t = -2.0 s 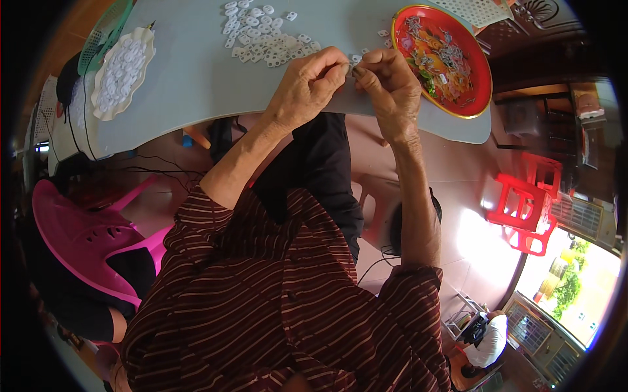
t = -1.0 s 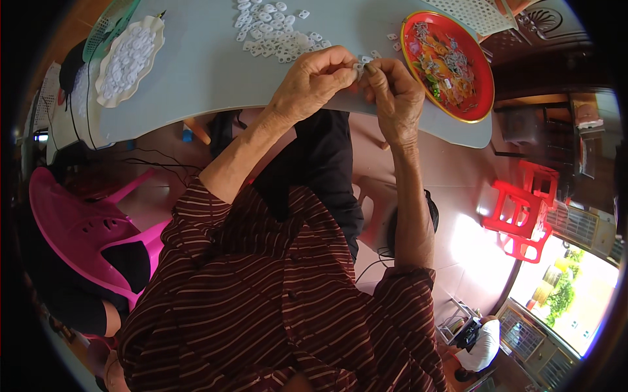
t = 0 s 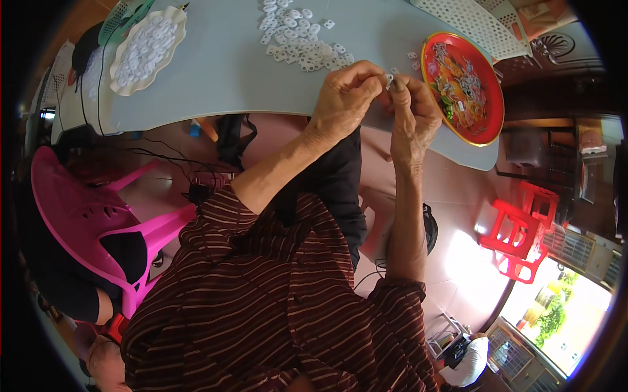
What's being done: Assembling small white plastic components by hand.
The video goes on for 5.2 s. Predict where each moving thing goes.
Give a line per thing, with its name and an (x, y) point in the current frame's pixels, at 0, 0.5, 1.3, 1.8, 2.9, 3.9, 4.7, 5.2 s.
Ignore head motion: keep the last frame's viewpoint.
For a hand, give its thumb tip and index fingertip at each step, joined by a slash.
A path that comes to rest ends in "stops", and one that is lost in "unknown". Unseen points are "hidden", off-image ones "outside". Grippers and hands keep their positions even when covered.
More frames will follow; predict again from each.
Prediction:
small white plastic plate with holes: (389, 79) (382, 84) (380, 84) (378, 83) (379, 88) (379, 89) (391, 84) hidden
white oval plastic cap: hidden (330, 24) (366, 54) (379, 74) (378, 87) (379, 88) (392, 83) hidden
left hand: (382, 78)/(387, 83) (324, 43)/(328, 41) (361, 54)/(357, 57) (380, 69)/(372, 73) (374, 80)/(368, 79) (375, 78)/(368, 82) (387, 82)/(381, 86) (381, 91)/(375, 101)
right hand: (397, 80)/(392, 81) (385, 86)/(383, 84) (377, 86)/(382, 82) (380, 86)/(388, 73) (367, 95)/(380, 83) (366, 96)/(380, 89) (390, 90)/(392, 83) (508, 1)/(506, 1)

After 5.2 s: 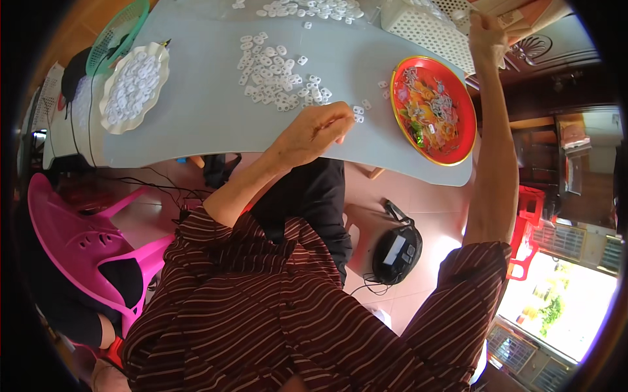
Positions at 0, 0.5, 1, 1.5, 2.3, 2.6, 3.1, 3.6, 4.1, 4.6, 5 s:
small white plastic plate with holes: hidden (303, 60) (334, 66) (340, 85) (349, 108) (348, 107) (349, 106) (346, 106) (347, 108) (356, 112) (357, 111)
small metal clip: hidden hidden hidden hidden hidden hidden hidden (414, 77) (359, 115) stops
left hand: (350, 124)/(346, 133) (357, 121)/(352, 128) (329, 89)/(336, 96) (337, 85)/(342, 90) (344, 109)/(345, 111) (343, 111)/(345, 112) (344, 110)/(346, 111) (342, 109)/(343, 111) (344, 108)/(344, 113) (351, 116)/(350, 117) (353, 118)/(354, 119)
right hand: (477, 14)/(476, 13) (308, 60)/(305, 51) (340, 72)/(341, 65) (350, 87)/(345, 82) (420, 87)/(417, 84) (415, 84)/(418, 85) (430, 85)/(428, 81) (421, 80)/(425, 80) (363, 119)/(361, 113) (367, 113)/(371, 100) (367, 116)/(368, 109)

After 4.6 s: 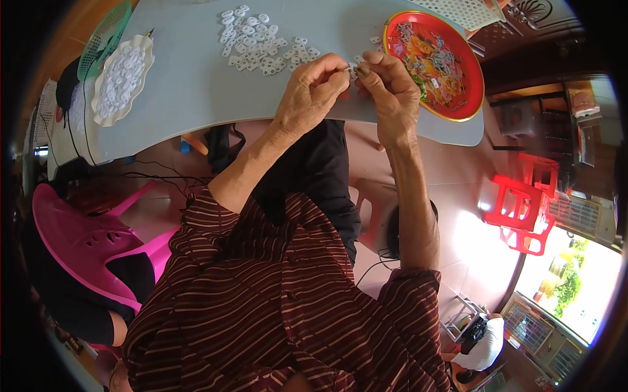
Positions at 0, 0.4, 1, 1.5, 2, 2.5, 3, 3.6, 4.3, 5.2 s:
white oval plastic cap: hidden hidden hidden hidden hidden (289, 28) (348, 48) (358, 66) (359, 69) (354, 65)
left hand: (345, 75)/(345, 77) (348, 75)/(350, 78) (349, 81)/(346, 81) (349, 79)/(348, 80) (336, 68)/(336, 66) (282, 30)/(276, 27) (342, 46)/(346, 53) (355, 65)/(357, 67) (352, 66)/(357, 67) (353, 61)/(346, 69)
right hand: (363, 70)/(366, 57) (363, 73)/(364, 66) (360, 70)/(361, 79) (360, 70)/(359, 77) (360, 74)/(359, 75) (356, 79)/(357, 76) (361, 73)/(359, 69) (372, 69)/(369, 66) (370, 67)/(367, 69) (358, 78)/(365, 64)

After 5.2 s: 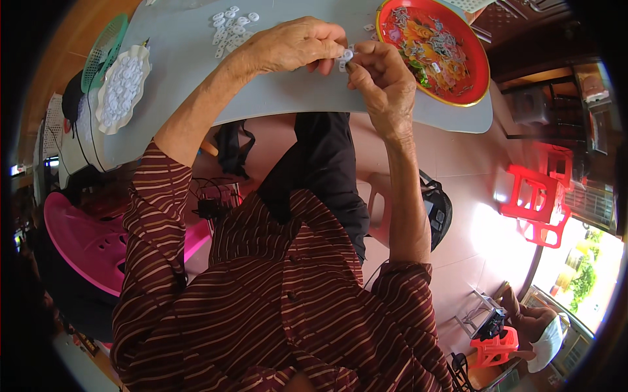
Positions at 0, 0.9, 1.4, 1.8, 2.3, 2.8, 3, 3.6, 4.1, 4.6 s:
white oval plastic cap: (346, 55) (349, 62) (347, 67) (350, 68) hidden hidden hidden hidden hidden hidden
small white plastic plate with holes: hidden hidden hidden hidden hidden hidden hidden (311, 24) (315, 33) (320, 39)
left hand: (344, 51)/(339, 60) (346, 52)/(338, 62) (340, 55)/(334, 66) (345, 55)/(335, 72) (352, 76)/(348, 93) (348, 66)/(343, 86) (348, 67)/(347, 85) (318, 64)/(323, 86) (318, 63)/(320, 84) (315, 55)/(319, 58)
right hand: (351, 67)/(357, 52) (337, 77)/(349, 55) (341, 78)/(353, 65) (346, 74)/(351, 66) outside (383, 43)/(377, 25) (379, 38)/(376, 34) (325, 18)/(318, 14) (326, 28)/(323, 25) (331, 35)/(326, 31)

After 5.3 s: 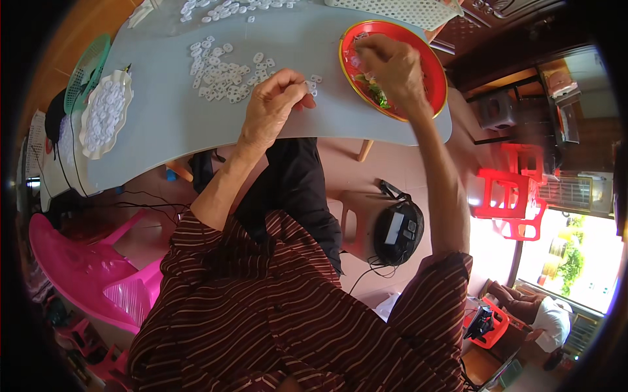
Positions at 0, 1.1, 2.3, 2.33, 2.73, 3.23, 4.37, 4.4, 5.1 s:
small white plastic plate with holes: (306, 84) (312, 92) (311, 94) (313, 94) (308, 88) (301, 96) (305, 94) (305, 94) (308, 99)
small metal clip: hidden hidden hidden hidden (348, 51) (307, 92) (309, 93) (309, 93) (312, 97)
left hand: (303, 85)/(307, 89) (308, 95)/(309, 96) (308, 97)/(307, 99) (308, 97)/(308, 98) (301, 92)/(304, 94) (295, 95)/(295, 98) (300, 96)/(299, 100) (300, 96)/(299, 100) (300, 100)/(298, 107)
right hand: (366, 52)/(360, 46) (374, 50)/(377, 50) (378, 51)/(377, 52) (379, 50)/(377, 50) (351, 51)/(347, 49) (313, 92)/(313, 78) (314, 92)/(312, 91) (313, 92)/(311, 92) (315, 97)/(318, 91)

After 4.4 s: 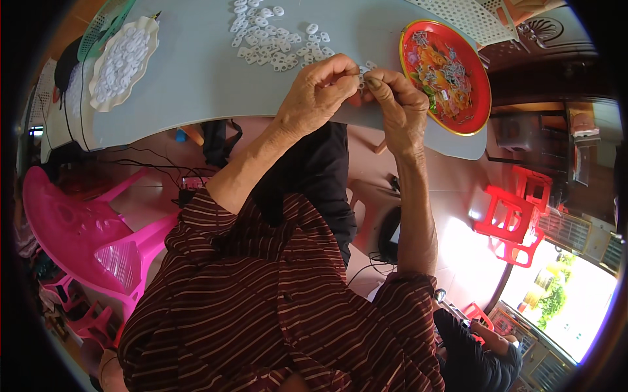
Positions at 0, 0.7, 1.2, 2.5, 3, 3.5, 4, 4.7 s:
white oval plastic cap: (312, 28) (312, 28) (312, 28) (312, 28) (312, 28) (312, 28) (314, 28) (327, 31)
left hand: (355, 80)/(352, 84) (355, 84)/(351, 91) (355, 84)/(352, 92) (355, 80)/(353, 85) (353, 78)/(354, 82) (356, 75)/(359, 79) (311, 19)/(322, 13) (326, 33)/(319, 28)

